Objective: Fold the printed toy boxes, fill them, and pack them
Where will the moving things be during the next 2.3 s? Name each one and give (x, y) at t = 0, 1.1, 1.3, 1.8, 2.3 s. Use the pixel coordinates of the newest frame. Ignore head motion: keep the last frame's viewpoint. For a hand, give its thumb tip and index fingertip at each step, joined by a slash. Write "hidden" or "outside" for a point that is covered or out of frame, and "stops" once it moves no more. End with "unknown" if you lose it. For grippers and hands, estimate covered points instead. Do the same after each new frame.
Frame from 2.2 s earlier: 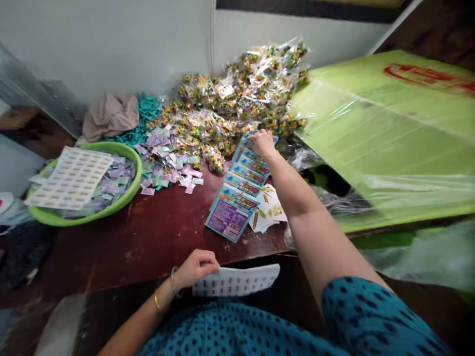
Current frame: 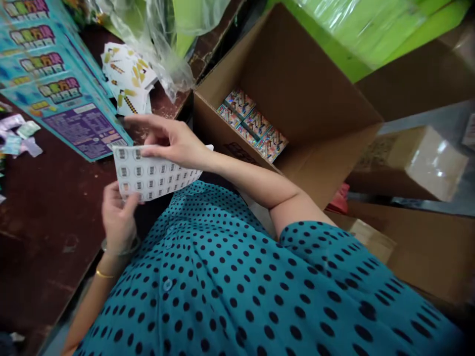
white sticker sheet: (154, 174) (137, 144) (140, 175) (131, 202) (122, 199)
left hand: (141, 190)/(133, 183) (128, 190)/(102, 170) (118, 190)/(104, 167) (111, 198)/(118, 191) (110, 192)/(118, 191)
right hand: (137, 155)/(119, 132) (132, 130)/(109, 96) (129, 178)/(93, 140) (117, 196)/(93, 171) (126, 187)/(95, 190)

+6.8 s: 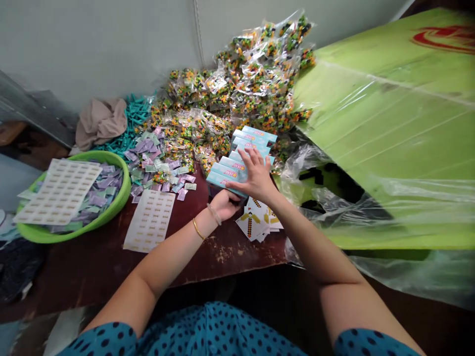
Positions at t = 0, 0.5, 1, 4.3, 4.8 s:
row of blue and purple toy boxes: (241, 162) (244, 158) (242, 157) (215, 199) (229, 180)
left hand: (239, 199)/(237, 189) (238, 199)/(236, 189) (237, 199)/(235, 191) (194, 235)/(185, 215) (220, 231)/(192, 209)
right hand: (226, 183)/(236, 148) (251, 133)/(259, 125) (254, 125)/(256, 130) (240, 201)/(242, 189) (253, 170)/(264, 158)

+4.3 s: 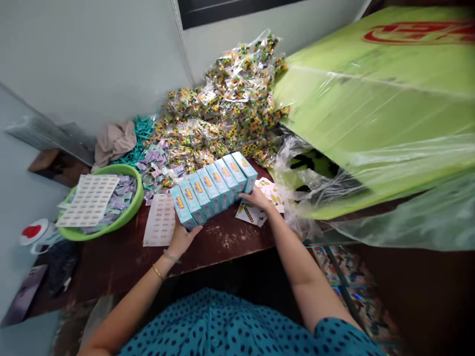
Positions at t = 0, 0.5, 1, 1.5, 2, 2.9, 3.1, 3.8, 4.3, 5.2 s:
white sticker sheet: (160, 221) (160, 221) (160, 221) (159, 220) (169, 267) (180, 311) (185, 311) (220, 259) (223, 263) (222, 263)
row of blue and purple toy boxes: (214, 190) (225, 174) stops
left hand: (200, 223)/(191, 209) (223, 219)/(197, 202) (197, 228)/(178, 212) (151, 227)/(147, 228) (124, 278)/(124, 254) (166, 279)/(167, 280) (168, 282)/(172, 279) (202, 237)/(202, 239) (208, 233)/(209, 234) (211, 228)/(214, 231)
right hand: (237, 192)/(240, 183) (247, 165)/(257, 155) (258, 161)/(263, 156) (230, 188)/(230, 174) unknown

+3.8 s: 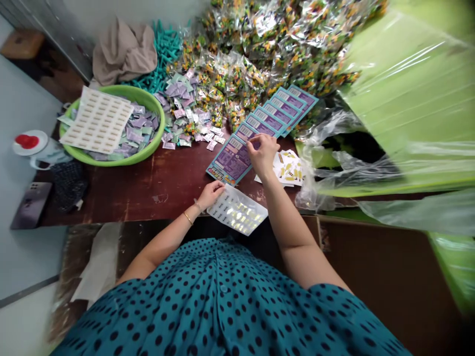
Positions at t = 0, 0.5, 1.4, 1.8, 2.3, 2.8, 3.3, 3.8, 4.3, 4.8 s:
white sticker sheet: (237, 210) (239, 214) (235, 213) (237, 207) (235, 208) (237, 215) (238, 221) (234, 220) (238, 220) (240, 223)
left hand: (225, 188)/(223, 191) (229, 186)/(230, 188) (231, 183)/(233, 186) (227, 184)/(229, 185) (200, 188)/(196, 181) (205, 206)/(204, 197) (200, 197)/(196, 198) (237, 204)/(230, 206) (234, 202)/(228, 204) (241, 206)/(236, 208)
right hand: (249, 141)/(249, 142) (251, 139)/(250, 141) (255, 131)/(260, 130) (252, 158)/(261, 144) (257, 207)/(267, 187) (257, 212)/(256, 201) (260, 209)/(256, 211) (288, 195)/(282, 200) (260, 220)/(257, 215) (260, 206)/(259, 210)

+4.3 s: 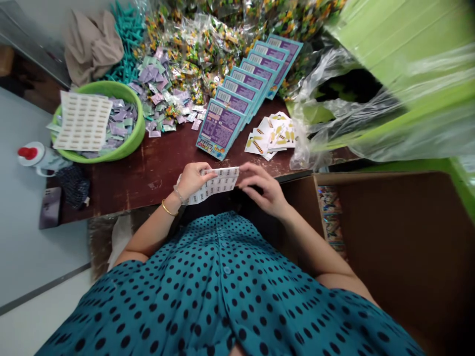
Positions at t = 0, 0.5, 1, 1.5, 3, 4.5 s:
white sticker sheet: (212, 184) (216, 188) (215, 185) (218, 186) (208, 171) (208, 171)
left hand: (218, 173)/(212, 176) (223, 174)/(221, 178) (223, 174)/(221, 177) (227, 172)/(224, 176) (212, 153)/(207, 163) (211, 156)/(209, 165)
right hand: (240, 183)/(237, 179) (241, 171)/(243, 176) (243, 183)/(240, 182) (236, 171)/(239, 151) (240, 90)/(249, 47) (249, 62)/(253, 51)

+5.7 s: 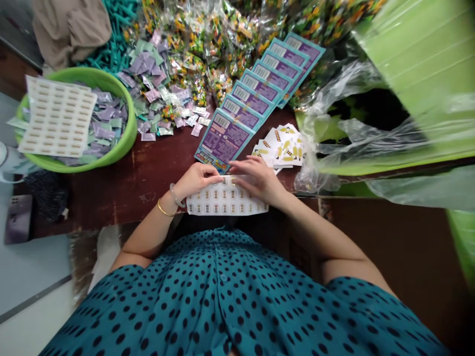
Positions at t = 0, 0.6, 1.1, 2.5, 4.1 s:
white sticker sheet: (226, 197) (225, 196) (219, 184) (246, 182) (199, 178)
left hand: (224, 178)/(217, 184) (213, 183)/(207, 189) (203, 178)/(198, 185) (224, 160)/(212, 162) (166, 163)/(161, 170)
right hand: (237, 181)/(227, 165) (281, 60)/(303, 19) unknown

